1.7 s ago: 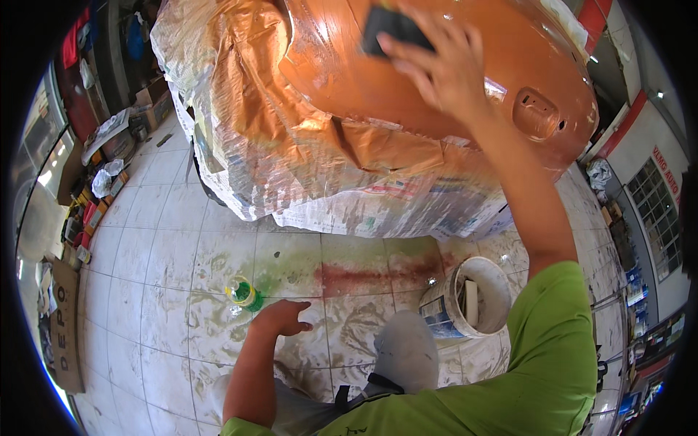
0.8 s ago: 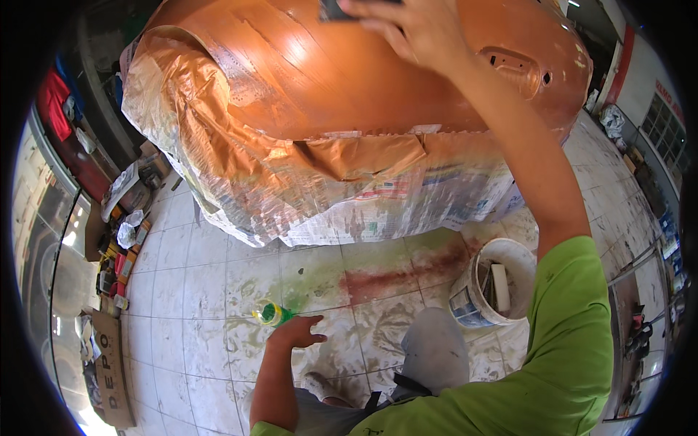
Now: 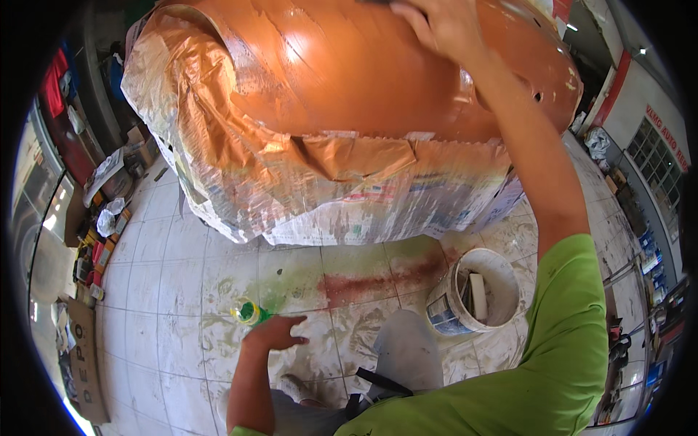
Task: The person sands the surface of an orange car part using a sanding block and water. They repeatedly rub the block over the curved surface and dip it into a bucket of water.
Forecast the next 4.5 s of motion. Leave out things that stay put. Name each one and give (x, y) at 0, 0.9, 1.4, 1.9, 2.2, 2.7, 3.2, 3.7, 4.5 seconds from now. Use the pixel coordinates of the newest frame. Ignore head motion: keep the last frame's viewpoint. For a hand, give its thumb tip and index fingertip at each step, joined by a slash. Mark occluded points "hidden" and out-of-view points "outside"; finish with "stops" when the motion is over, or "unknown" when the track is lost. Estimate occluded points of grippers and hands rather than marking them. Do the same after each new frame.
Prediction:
black sanding block: (377, 2) (417, 38) (422, 105) (390, 111) (252, 87) (237, 95) (320, 73) (503, 241) (499, 252)
left hand: (306, 341)/(303, 315) outside outside (305, 324)/(308, 307) (336, 326)/(342, 303) (326, 332)/(329, 310) (319, 350)/(323, 324) (301, 340)/(303, 314) (340, 170)/(361, 141)
right hand: (401, 14)/outside (430, 53)/(415, 36) (428, 119)/(408, 112) (405, 116)/(380, 113) (295, 106)/(269, 109) (270, 112)/(243, 108) (323, 98)/(327, 68) (494, 247)/(508, 236) (501, 272)/(488, 245)

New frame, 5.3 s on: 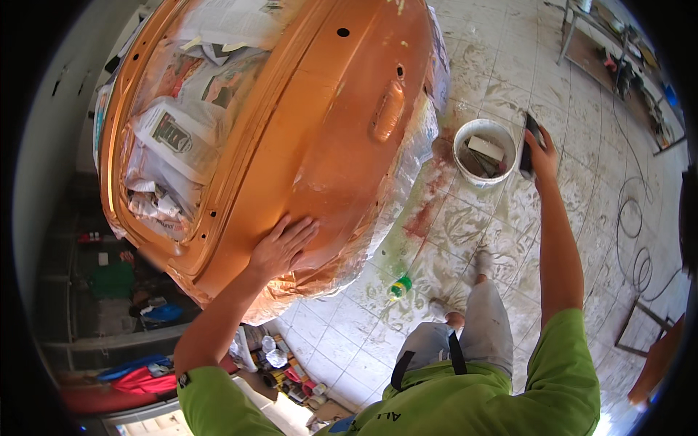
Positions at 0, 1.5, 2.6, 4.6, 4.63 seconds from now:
black sanding block: (530, 145) (354, 141) (297, 233) (406, 142) (386, 156)
left hand: (307, 248)/(318, 219) (255, 279)/(257, 254) (255, 285)/(259, 260) (235, 294)/(238, 270) (235, 294)/(238, 271)
right hand: (525, 133)/(534, 126) (336, 152)/(354, 140) (291, 231)/(303, 217) (388, 153)/(397, 139) (380, 161)/(389, 147)

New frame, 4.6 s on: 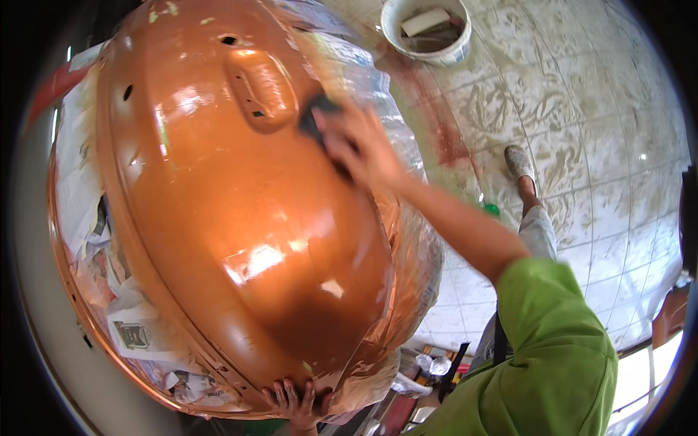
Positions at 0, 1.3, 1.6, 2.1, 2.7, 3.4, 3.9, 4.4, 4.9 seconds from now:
black sanding block: (323, 122) (332, 171) (281, 67) (203, 13) (205, 45) (222, 148) (220, 93) (206, 54) (201, 90)
left hand: (330, 397)/(307, 382) (305, 348)/(269, 321) (303, 325)/(267, 295) (294, 311)/(258, 279) (311, 332)/(276, 304) (315, 336)/(281, 310) (309, 337)/(275, 311) (306, 341)/(269, 314) (306, 346)/(268, 320)
right hand: (323, 134)/(313, 109) (338, 198)/(326, 159) (284, 72)/(284, 48) (206, 28)/(198, 10) (216, 59)/(203, 46) (235, 177)/(211, 164) (228, 115)/(210, 98) (209, 77)/(197, 54) (202, 122)/(182, 92)

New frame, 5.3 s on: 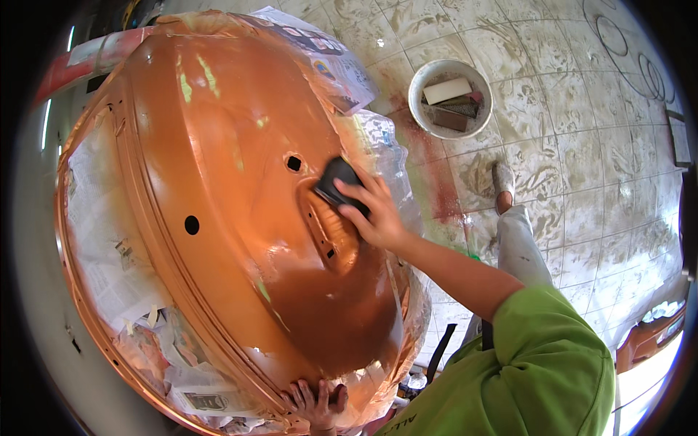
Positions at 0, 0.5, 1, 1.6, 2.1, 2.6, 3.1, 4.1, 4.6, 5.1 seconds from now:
black sanding block: (344, 187) (357, 214) (299, 98) (300, 97) (324, 95) (338, 149) (361, 213) (354, 246) (480, 191) (473, 103)
left hand: (342, 389)/(320, 378) (345, 391)/(321, 381) (344, 398)/(322, 388) (337, 400)/(313, 391) unknown
right hand: (340, 201)/(331, 178) (357, 235)/(352, 209) (299, 113)/(298, 83) (302, 114)/(298, 86) (322, 114)/(323, 87) (339, 172)/(337, 142) (360, 241)/(358, 220) (351, 268)/(353, 246) (480, 176)/(481, 165) (482, 117)/(465, 111)

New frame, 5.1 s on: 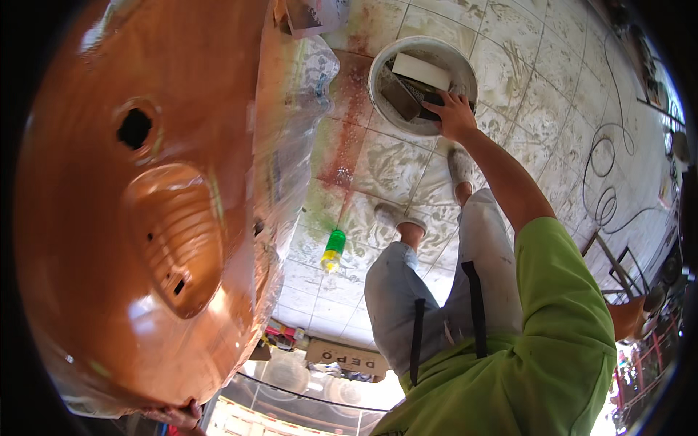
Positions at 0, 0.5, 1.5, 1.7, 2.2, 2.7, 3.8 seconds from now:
black sanding block: (438, 105) (405, 95) hidden outside (441, 50) (438, 55) (441, 62)
left hand: (191, 401)/(166, 408) (209, 371)/(188, 397) (196, 309)/(162, 349) (138, 287)/(88, 339) unknown
right hand: (437, 124)/(424, 105) (412, 107)/(404, 106) unknown

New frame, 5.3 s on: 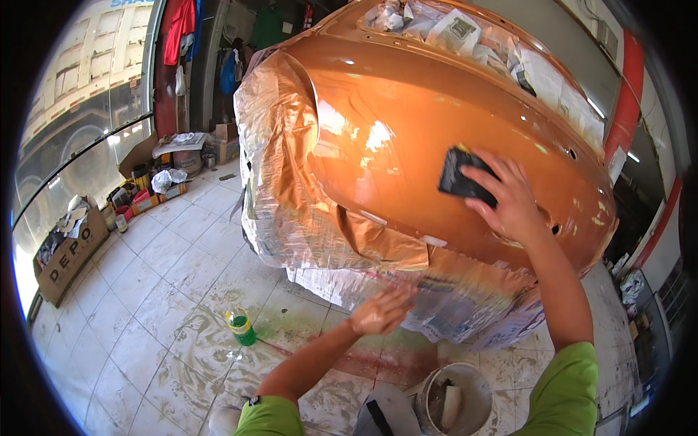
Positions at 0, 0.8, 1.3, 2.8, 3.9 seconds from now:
black sanding block: (468, 178) (444, 138) (443, 128) (430, 108) hidden
left hand: (404, 317)/(413, 302) (381, 342)/(383, 340) (385, 342)/(388, 340) (382, 340)/(386, 335) (390, 350)/(397, 340)
right hand: (478, 209)/(469, 178) (451, 149)/(430, 134) (452, 142)/(431, 127) (441, 119)/(420, 106) (408, 87)/(396, 72)

